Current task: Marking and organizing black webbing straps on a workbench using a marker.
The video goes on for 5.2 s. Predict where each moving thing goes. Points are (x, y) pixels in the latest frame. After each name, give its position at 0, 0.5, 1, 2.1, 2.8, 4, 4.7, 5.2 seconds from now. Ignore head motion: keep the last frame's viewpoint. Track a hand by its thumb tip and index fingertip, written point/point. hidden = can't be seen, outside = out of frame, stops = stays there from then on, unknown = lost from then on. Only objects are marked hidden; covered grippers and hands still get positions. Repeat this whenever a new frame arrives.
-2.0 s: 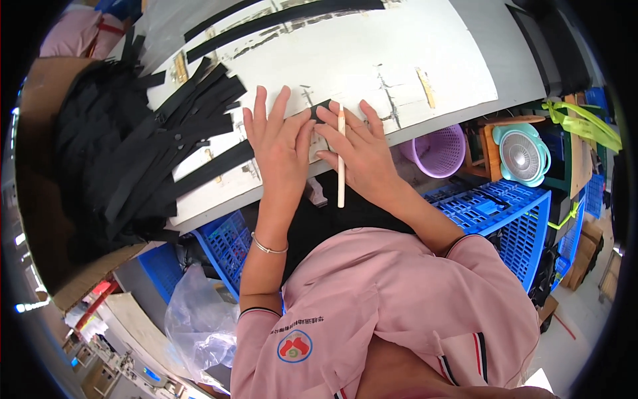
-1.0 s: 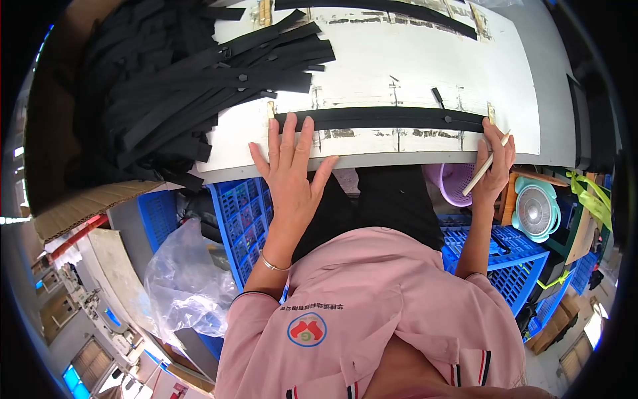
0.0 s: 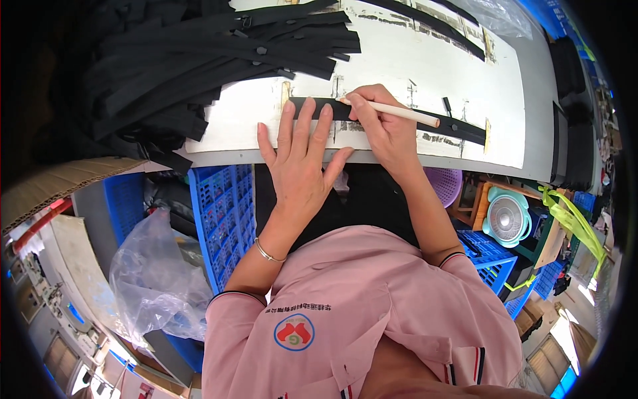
white marking pencil: (391, 110) (387, 113) (461, 127) (444, 123) (494, 134) (495, 142) (469, 102) (445, 163)
black zipper strap: (395, 114) (393, 116) (386, 117) (393, 116) (398, 115) (388, 114) (389, 54) (405, 58)
black zipper strap: hidden hidden hidden hidden hidden hidden (272, 75) (386, 116)
left hand: (346, 151)/(327, 110) (345, 151)/(326, 111) (338, 153)/(320, 112) (390, 126)/(394, 119) (411, 131)/(417, 122) (409, 118)/(426, 102) (338, 87)/(336, 73) (407, 131)/(418, 107)
right hand: (353, 100)/(349, 99) (351, 109)/(347, 116) (430, 108)/(419, 112) (418, 112)/(411, 120) (478, 119)/(466, 123) (477, 123)/(467, 124) (450, 76)/(464, 72) (428, 150)/(447, 131)

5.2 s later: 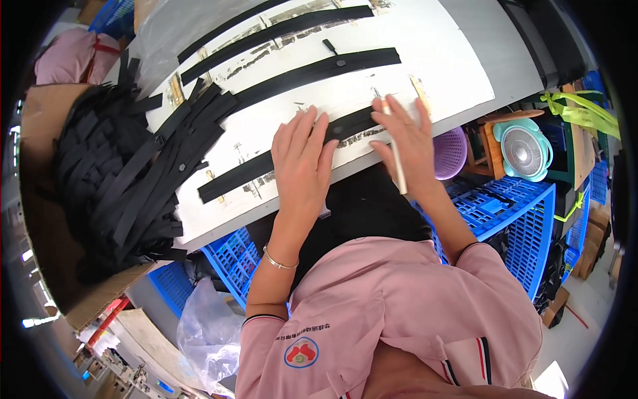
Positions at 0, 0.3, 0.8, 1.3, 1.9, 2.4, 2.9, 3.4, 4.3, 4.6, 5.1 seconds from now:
white marking pencil: (395, 148) (421, 131) (429, 126) (296, 136) (294, 143) (304, 143) (363, 113) (365, 115) (429, 91) (426, 93) (425, 94)
black zipper strap: (304, 143) (312, 132) (316, 136) (319, 135) (316, 136) (320, 136) (317, 137) (316, 135) (322, 133) (317, 135) (317, 134)
left hand: (332, 144)/(326, 116) (294, 180)/(272, 153) (283, 192)/(248, 173) (287, 189)/(251, 171) (288, 189)/(252, 172) (286, 190)/(251, 173) (285, 189)/(250, 170) (317, 159)/(310, 142) (306, 161)/(302, 145) (361, 134)/(359, 121) (368, 123)/(368, 114)
right hand: (373, 143)/(376, 117) (401, 127)/(403, 104) (406, 117)/(406, 95) (261, 146)/(258, 148) (260, 155)/(263, 154) (272, 157)/(275, 164) (329, 112)/(328, 121) (327, 117)/(328, 125) (400, 83)/(388, 97) (398, 86)/(386, 97) (392, 89)/(385, 97)

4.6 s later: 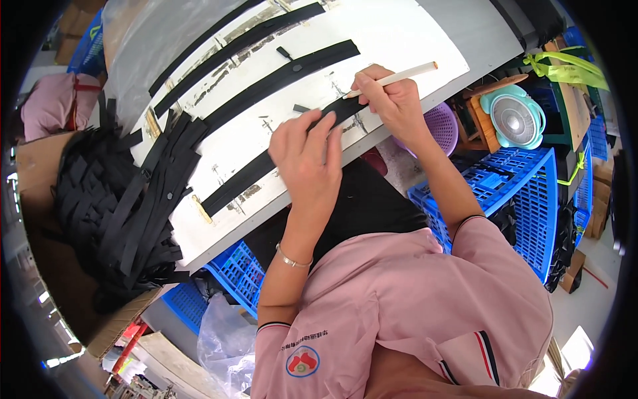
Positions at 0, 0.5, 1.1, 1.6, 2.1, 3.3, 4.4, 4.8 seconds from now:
white marking pencil: (392, 79) (391, 81) (402, 80) (354, 87) (366, 141) (386, 130) (266, 152) (262, 160)
black zipper strap: (291, 143) (292, 141) (288, 144) (273, 139) (260, 101) stops
black zipper strap: hidden hidden hidden (154, 219) (246, 182) (279, 151) hidden hidden
left hand: (333, 134)/(328, 121) (339, 121)/(337, 112) (311, 133)/(304, 116) (182, 175)/(168, 170) (299, 149)/(286, 135) (268, 199)/(229, 189) unknown
right hand: (360, 78)/(351, 91) (355, 83)/(351, 92) (371, 75)/(361, 87) (325, 97)/(335, 74) (330, 119)/(331, 104) (341, 115)/(327, 109) (241, 168)/(242, 175) (238, 179)/(242, 183)

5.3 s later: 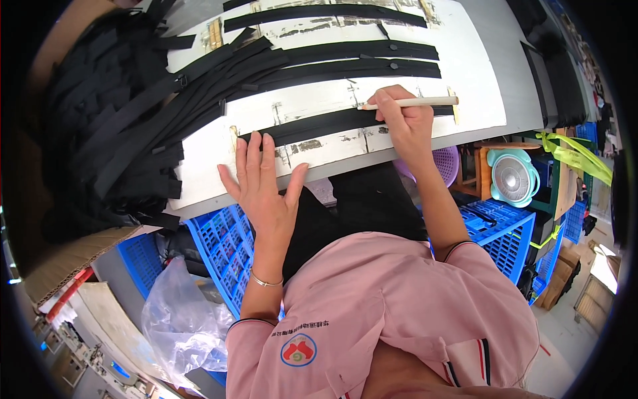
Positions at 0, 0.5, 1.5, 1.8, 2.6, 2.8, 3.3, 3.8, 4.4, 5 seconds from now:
white marking pencil: (411, 103) (403, 104) (454, 98) (459, 94) (445, 93) (444, 93) (461, 110) (406, 63) (417, 145) (452, 140)
black zipper strap: (347, 120) (346, 119) (352, 114) (353, 114) (343, 116) (341, 116) (346, 117) (331, 72) (343, 66) (343, 66)
black zipper strap: hidden hidden hidden hidden hidden hidden hidden (172, 121) (329, 118) (346, 115)
left hand: (304, 167)/(268, 139) (328, 151)/(311, 122) (343, 124)/(341, 119) (355, 121)/(354, 114) unknown
right hand: (379, 95)/(369, 102) (368, 96)/(367, 106) (425, 95)/(416, 105) (437, 83)/(426, 92) (427, 89)/(419, 100) (424, 90)/(418, 101) (439, 91)/(429, 82) (386, 67)/(393, 39) (398, 137)/(411, 110) (440, 123)/(443, 107)

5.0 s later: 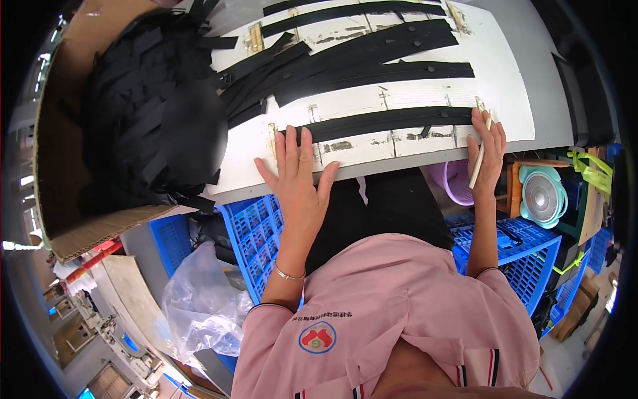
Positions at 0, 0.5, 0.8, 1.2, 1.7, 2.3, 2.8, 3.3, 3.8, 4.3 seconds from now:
white marking pencil: (480, 152) (384, 114) (363, 114) (361, 114) (357, 120) (436, 106) (433, 109) (437, 112) (486, 110) (484, 113)
left hand: (334, 165)/(304, 132) (340, 163)/(309, 131) (341, 163)/(310, 130) (340, 162)/(311, 130) (340, 163)/(310, 133) (337, 163)/(306, 130) (386, 152)/(375, 126) (379, 150)/(372, 126) (413, 133)/(410, 117) (436, 124)/(436, 117)
right hand: (469, 134)/(473, 118) (348, 115)/(339, 113) (332, 115)/(325, 117) (329, 116)/(325, 116) (326, 129)/(326, 134) (406, 98)/(397, 105) (403, 102)/(396, 111) (411, 109)/(403, 121) (466, 98)/(452, 106) (464, 100)/(453, 109)

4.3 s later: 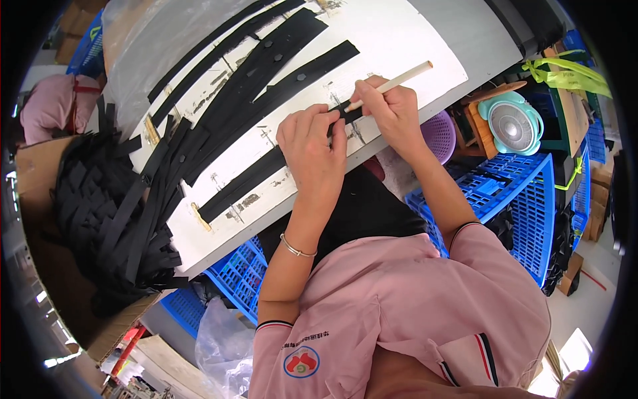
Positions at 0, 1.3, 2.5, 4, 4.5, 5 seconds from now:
white marking pencil: (389, 85) (334, 72) (401, 130) (261, 163) (324, 113) (318, 118)
black zipper strap: (287, 153) (261, 105) (266, 99) stops
black zipper strap: hidden (193, 194) (288, 150) (278, 155) stops
left hand: (340, 125)/(335, 119) (236, 166)/(227, 160) unknown
right hand: (357, 85)/(352, 99) (305, 75)/(315, 57) (379, 109)/(372, 94) (239, 188)/(243, 192) (288, 123)/(291, 130) (281, 129)/(289, 135)

